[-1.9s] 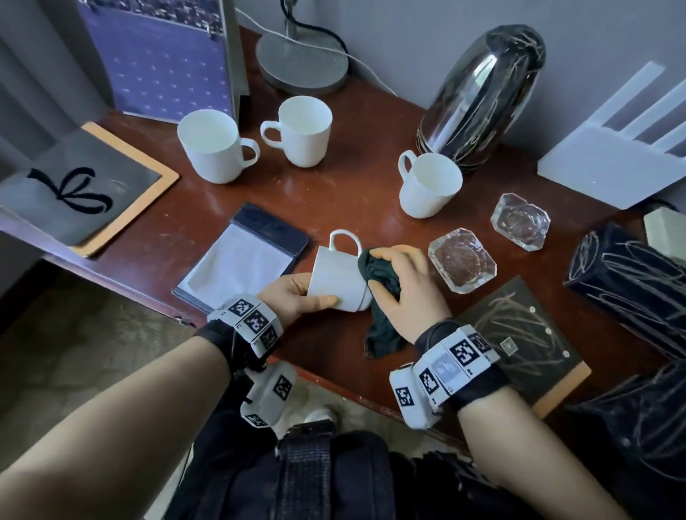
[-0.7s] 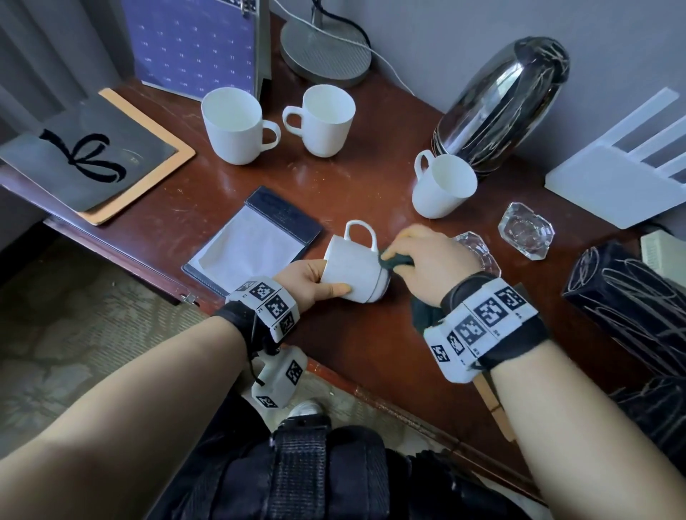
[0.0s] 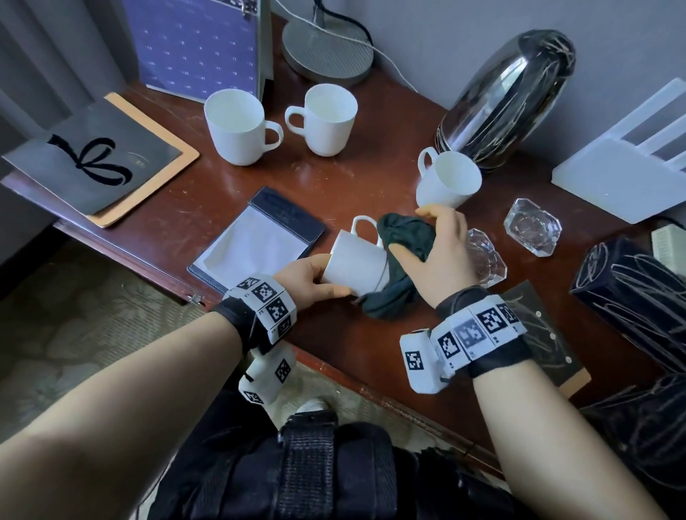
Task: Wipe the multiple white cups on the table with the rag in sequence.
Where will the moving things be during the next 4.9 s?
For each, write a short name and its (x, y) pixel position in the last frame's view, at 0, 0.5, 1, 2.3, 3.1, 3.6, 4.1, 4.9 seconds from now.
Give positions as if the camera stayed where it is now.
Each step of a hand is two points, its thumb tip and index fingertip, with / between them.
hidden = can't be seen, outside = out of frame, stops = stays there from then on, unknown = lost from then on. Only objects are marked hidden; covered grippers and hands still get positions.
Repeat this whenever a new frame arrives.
white ceramic mug: (356, 264) (354, 263) (351, 275) (361, 261) (356, 268) (362, 265) (364, 263) (362, 283)
dark green rag: (400, 261) (383, 257) (354, 262) (399, 274) (381, 248) (401, 256) (429, 289) (400, 286)
left hand: (348, 288)/(352, 267) (346, 287)/(352, 275) (346, 285)/(350, 279) (349, 282)/(353, 268) (343, 296)/(356, 277) (347, 289)/(358, 272) (351, 283)/(359, 266) (341, 310)/(345, 300)
right hand: (397, 247)/(415, 212) (403, 278)/(372, 258) (377, 279)/(343, 256) (415, 261)/(385, 242) (393, 252)/(372, 216) (411, 258)/(384, 233) (443, 284)/(415, 261) (408, 275)/(393, 246)

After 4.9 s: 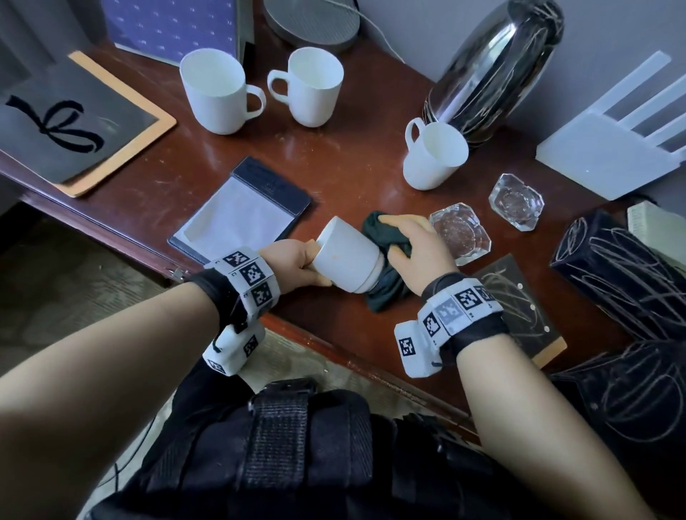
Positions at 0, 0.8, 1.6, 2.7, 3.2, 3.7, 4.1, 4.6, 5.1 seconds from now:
white ceramic mug: (348, 255) (356, 255) (349, 250) (343, 255) (325, 266) (323, 270) (339, 262) (337, 261) (333, 251)
dark green rag: (387, 257) (387, 217) (383, 243) (370, 237) (325, 232) (317, 235) (372, 230) (386, 273) (360, 257)
left hand: (328, 282)/(332, 273) (349, 277)/(353, 268) (360, 255)/(357, 250) (344, 261)/(353, 250) (342, 286)/(345, 262) (337, 282)/(340, 266) (342, 286)/(343, 262) (314, 290)/(322, 270) (315, 248)/(313, 249)
right hand: (395, 246)/(380, 218) (395, 235)/(370, 204) (387, 245)/(366, 215) (379, 242)/(362, 208) (344, 252)/(315, 224) (343, 252)/(308, 230) (387, 240)/(355, 215) (399, 267)/(373, 244) (368, 250)/(364, 219)

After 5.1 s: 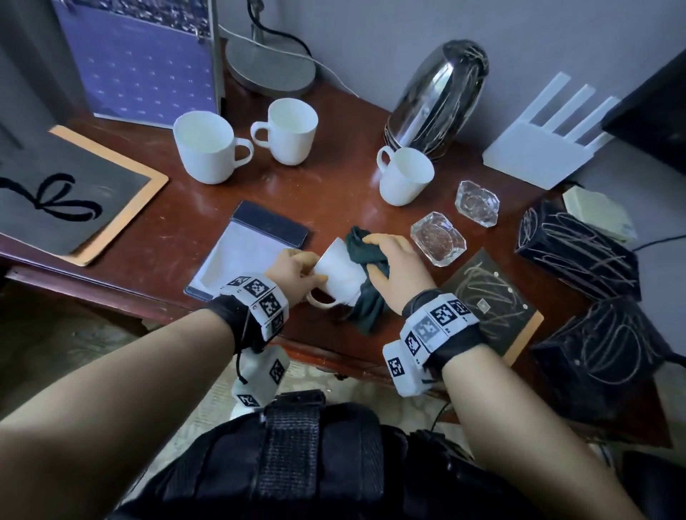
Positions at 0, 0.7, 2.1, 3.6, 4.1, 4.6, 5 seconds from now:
white ceramic mug: (340, 272) (361, 255) (360, 257) (370, 247) (373, 236) (377, 240) (371, 226)
dark green rag: (367, 273) (380, 250) (374, 245) (397, 282) (404, 259) (420, 234) (387, 216)
left hand: (324, 273)/(321, 274) (368, 275)/(341, 268) (357, 267)/(333, 258) (364, 254)/(353, 250) (360, 254)/(363, 245) (362, 237)/(356, 240) (363, 236)/(374, 232)
right hand: (373, 267)/(363, 240) (383, 239)/(367, 221) (392, 252)/(369, 244) (417, 273)/(398, 262) (425, 240)/(421, 218) (423, 217)/(438, 183) (383, 207)/(379, 177)

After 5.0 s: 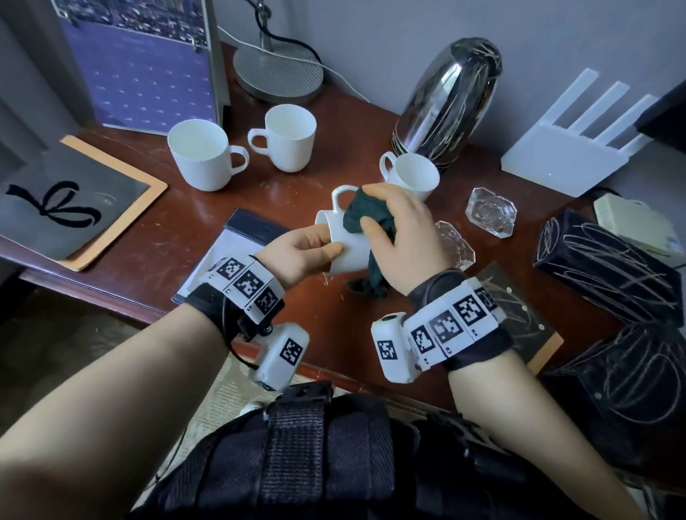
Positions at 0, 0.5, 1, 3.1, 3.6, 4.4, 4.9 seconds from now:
white ceramic mug: (345, 240) (330, 238) (302, 229) (185, 209) (164, 194) stops
white ceramic mug: (290, 137) (290, 137) (290, 137) (290, 137) (290, 137) (295, 126) (317, 150)
dark green rag: (372, 227) (384, 267) (332, 207) (328, 204) (375, 192) (433, 212) (426, 211)
left hand: (346, 249)/(359, 244) (304, 225)/(319, 225) (280, 212)/(304, 206) (196, 194)/(194, 180) (329, 187)/(340, 182) (325, 143)/(312, 113) (321, 148)/(314, 146)
right hand: (368, 218)/(364, 186) (402, 254)/(391, 240) (340, 251)/(330, 242) (355, 177)/(356, 156) (425, 149)/(415, 147) (431, 189)/(434, 182) (430, 191)/(438, 180)

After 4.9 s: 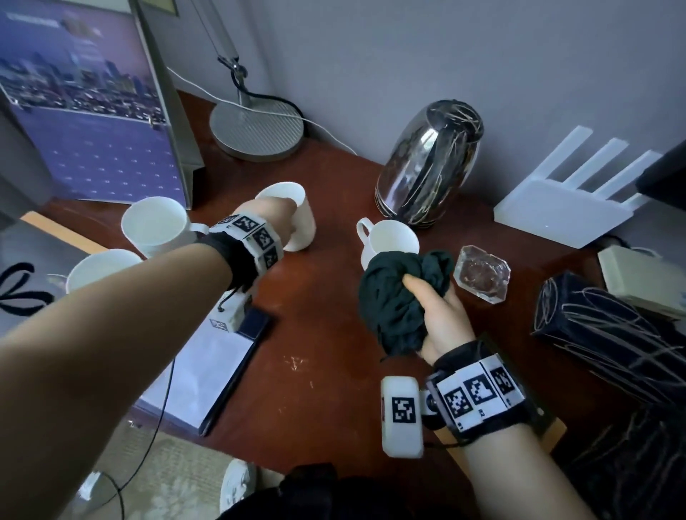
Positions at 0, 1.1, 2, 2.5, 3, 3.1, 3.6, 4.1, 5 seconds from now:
white ceramic mug: (289, 215) (288, 381) (288, 379) (288, 376) (288, 378) (285, 378) (275, 372) (272, 381) (291, 377)
dark green rag: (399, 297) (328, 372) (282, 337) (315, 334) (347, 373) (320, 353) (285, 372) (274, 372) (330, 384)
left hand: (288, 222)/(283, 216) (282, 396)/(289, 380) (280, 385)/(286, 369) (280, 390)/(285, 368) (278, 389)/(286, 369) (278, 391)/(285, 369) (269, 402)/(286, 388) (270, 401)/(277, 400) (277, 388)/(286, 383)
right hand: (402, 276)/(412, 261) (315, 369)/(327, 354) (285, 351)/(270, 307) (318, 335)/(303, 298) (352, 364)/(342, 332) (325, 363)/(318, 323) (296, 402)/(270, 370) (284, 401)/(262, 369) (341, 391)/(334, 331)

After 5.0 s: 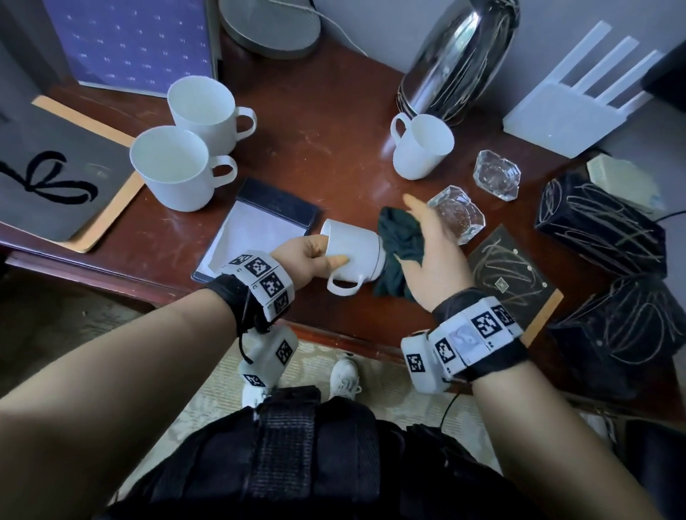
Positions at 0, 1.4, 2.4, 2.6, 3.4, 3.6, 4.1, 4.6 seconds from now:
white ceramic mug: (353, 252) (353, 247) (355, 249) (358, 246) (356, 251) (348, 249) (328, 236) (337, 232)
dark green rag: (399, 247) (395, 258) (388, 249) (410, 244) (421, 259) (381, 262) (345, 248) (330, 235)
left hand: (344, 260)/(350, 257) (341, 263)/(342, 258) (336, 263)/(341, 258) (342, 261)/(345, 258) (350, 239)/(343, 250) (348, 248)/(350, 240) (340, 270)/(342, 265) (338, 265)/(335, 261)
right hand: (409, 251)/(402, 199) (417, 270)/(384, 268) (397, 244)/(367, 222) (425, 241)/(402, 205) (427, 253)/(419, 217) (388, 253)/(375, 220) (359, 274)/(332, 246) (354, 255)/(320, 226)

